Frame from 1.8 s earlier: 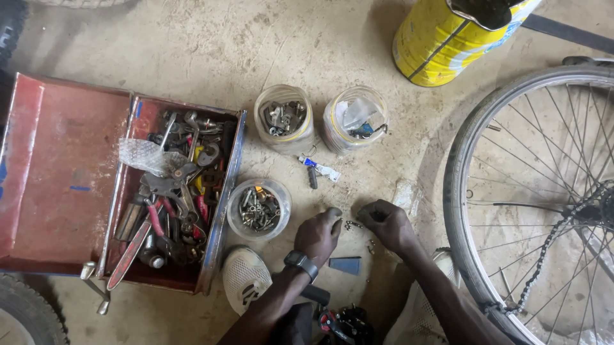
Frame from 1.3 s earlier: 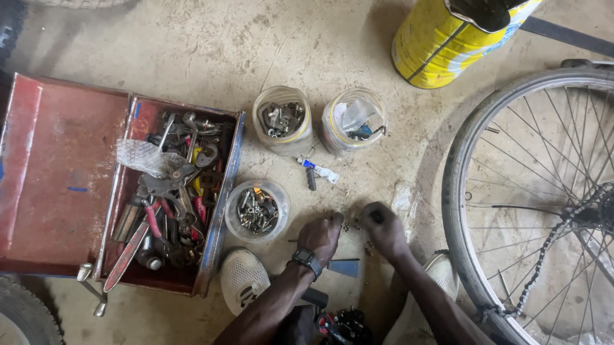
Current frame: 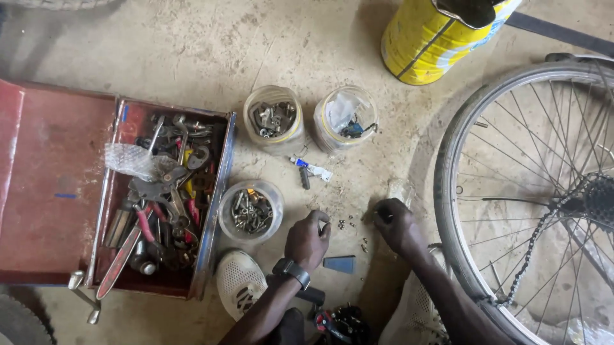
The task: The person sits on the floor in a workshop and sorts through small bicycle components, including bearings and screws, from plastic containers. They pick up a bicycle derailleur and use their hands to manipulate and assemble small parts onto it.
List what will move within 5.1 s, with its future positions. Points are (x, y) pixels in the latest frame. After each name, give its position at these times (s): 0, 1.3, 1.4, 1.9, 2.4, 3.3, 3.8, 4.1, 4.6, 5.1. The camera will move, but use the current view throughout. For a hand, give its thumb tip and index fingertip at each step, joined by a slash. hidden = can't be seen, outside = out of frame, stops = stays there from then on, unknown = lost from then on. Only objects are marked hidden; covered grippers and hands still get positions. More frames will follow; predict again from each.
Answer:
clear plastic wrapper: (398, 193) (390, 211) (385, 223) (396, 210) stops
left hand: (326, 226)/(326, 221) (336, 233)/(338, 222) (334, 233)/(336, 222) (334, 232)/(334, 220) (333, 232)/(334, 221) (335, 233)/(336, 222) (333, 232)/(340, 223) (331, 230)/(335, 221) (333, 230)/(334, 222) (332, 230)/(330, 225)
right hand: (378, 220)/(376, 211) (384, 226)/(383, 219) (395, 222)/(390, 215) (379, 229)/(381, 223) (357, 222)/(358, 216) (360, 223)/(359, 216) (350, 234)/(352, 228) (346, 226)/(347, 219) (348, 224)/(349, 219) (344, 234)/(347, 228)

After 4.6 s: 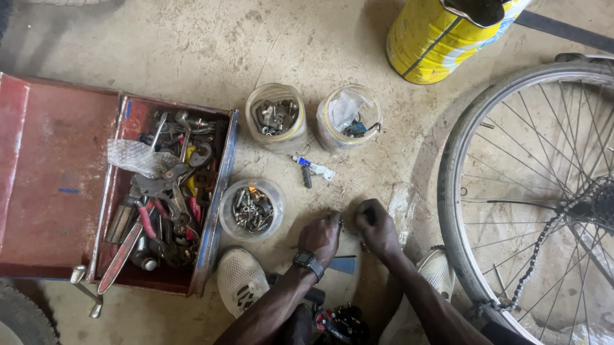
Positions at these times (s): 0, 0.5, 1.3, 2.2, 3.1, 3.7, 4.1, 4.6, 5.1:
small blue and white glue tube: (314, 167) (314, 167) (314, 167) (314, 167) (314, 167) (314, 167) (308, 160) (341, 151) (354, 112)
bunch of small ball bearings: (342, 223) (348, 222) (357, 221) hidden hidden hidden hidden hidden hidden
left hand: (336, 226)/(337, 217) (335, 225)/(333, 221) (356, 225)/(350, 213) (338, 220)/(342, 215) (349, 232)/(347, 215) (323, 198)/(312, 183) (310, 207)/(303, 198) (313, 212)/(305, 200) (317, 211)/(321, 203)
right hand: (351, 220)/(352, 215) (347, 230)/(350, 224) (369, 209)/(357, 212) (370, 224)/(364, 224) (368, 221)/(366, 221) (379, 126)/(373, 102) (312, 184)/(309, 160) (326, 178)/(328, 168) (385, 142)/(386, 132)

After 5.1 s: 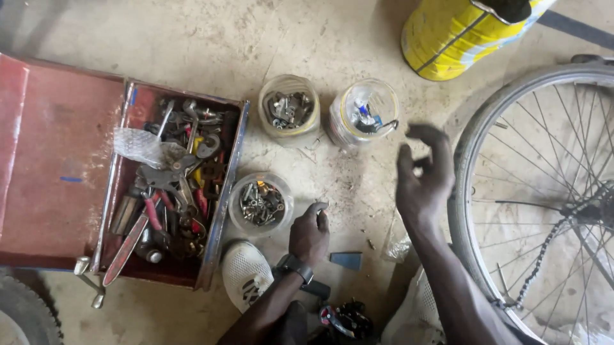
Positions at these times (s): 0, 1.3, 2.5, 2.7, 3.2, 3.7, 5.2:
flat blue-grey patch: (346, 260) (346, 260) (346, 260) (346, 260) (356, 254) (377, 135) hidden
left hand: (322, 215)/(326, 206) (352, 238)/(349, 234) (337, 241)/(330, 238) (339, 238)/(335, 237) (346, 242)/(337, 242) (371, 139)/(363, 130) outside
right hand: (397, 149)/(399, 139) (390, 248)/(379, 247) (380, 258)/(384, 251) (380, 271)/(379, 262) (346, 265)/(361, 248) (385, 113)/(392, 99) (369, 281)/(359, 281)

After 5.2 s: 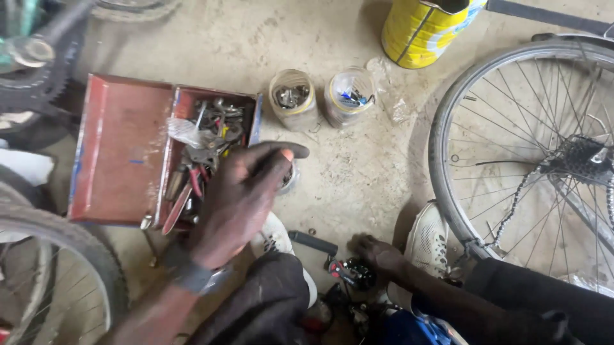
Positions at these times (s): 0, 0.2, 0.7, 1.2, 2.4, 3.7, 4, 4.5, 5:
black and red derailleur: (352, 273) (352, 273) (352, 273) (352, 273) (352, 273) outside outside outside hidden
left hand: (284, 157)/(301, 167) (256, 278)/(305, 246) outside outside outside outside outside outside unknown
right hand: (367, 234)/(357, 232) (356, 252)/(351, 234) (381, 143)/(382, 141) outside (406, 291)/(400, 288) outside unknown

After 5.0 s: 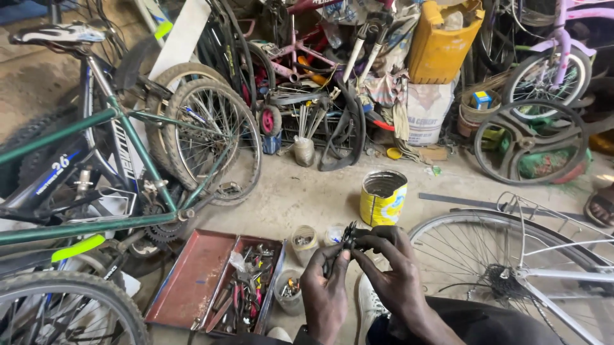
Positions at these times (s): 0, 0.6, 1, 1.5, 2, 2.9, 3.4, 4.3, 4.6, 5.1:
short dark metal bolt: hidden hidden hidden hidden hidden (345, 272) (349, 282) (349, 285) stops
black and red derailleur: (347, 241) (350, 248) (348, 277) (324, 325) hidden hidden hidden hidden hidden hidden
small round metal nut: hidden hidden hidden hidden hidden (373, 267) (359, 270) (356, 280) stops
left hand: (347, 256)/(349, 248) (341, 248)/(346, 247) (339, 289)/(344, 289) (313, 302)/(315, 312) (330, 255)/(339, 251) (342, 265)/(357, 265) (345, 272)/(357, 264) (343, 278)/(357, 262) stops
right hand: (353, 258)/(358, 241) (364, 254)/(367, 246) (365, 279)/(367, 270) (370, 329)/(370, 324) outside (381, 268)/(377, 254) (368, 273)/(364, 256) (365, 279)/(357, 270) stops

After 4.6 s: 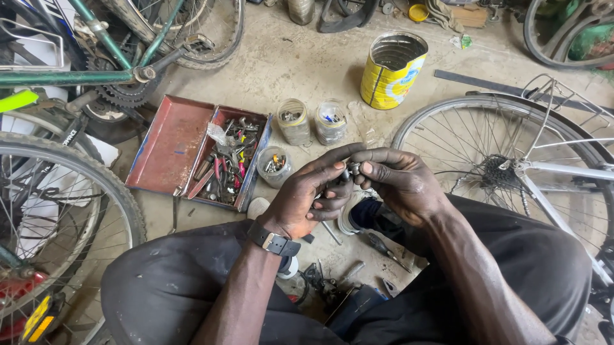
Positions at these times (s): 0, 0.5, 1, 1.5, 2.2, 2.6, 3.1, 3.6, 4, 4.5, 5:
short dark metal bolt: (345, 174) (343, 176) (343, 177) (343, 178) (341, 178) (340, 176) (340, 176) (340, 174) (340, 172) (330, 159) hidden
small round metal nut: (354, 168) (353, 169) (352, 170) (351, 171) (350, 171) (349, 170) (348, 170) (349, 168) (351, 161) (353, 153) (336, 185)

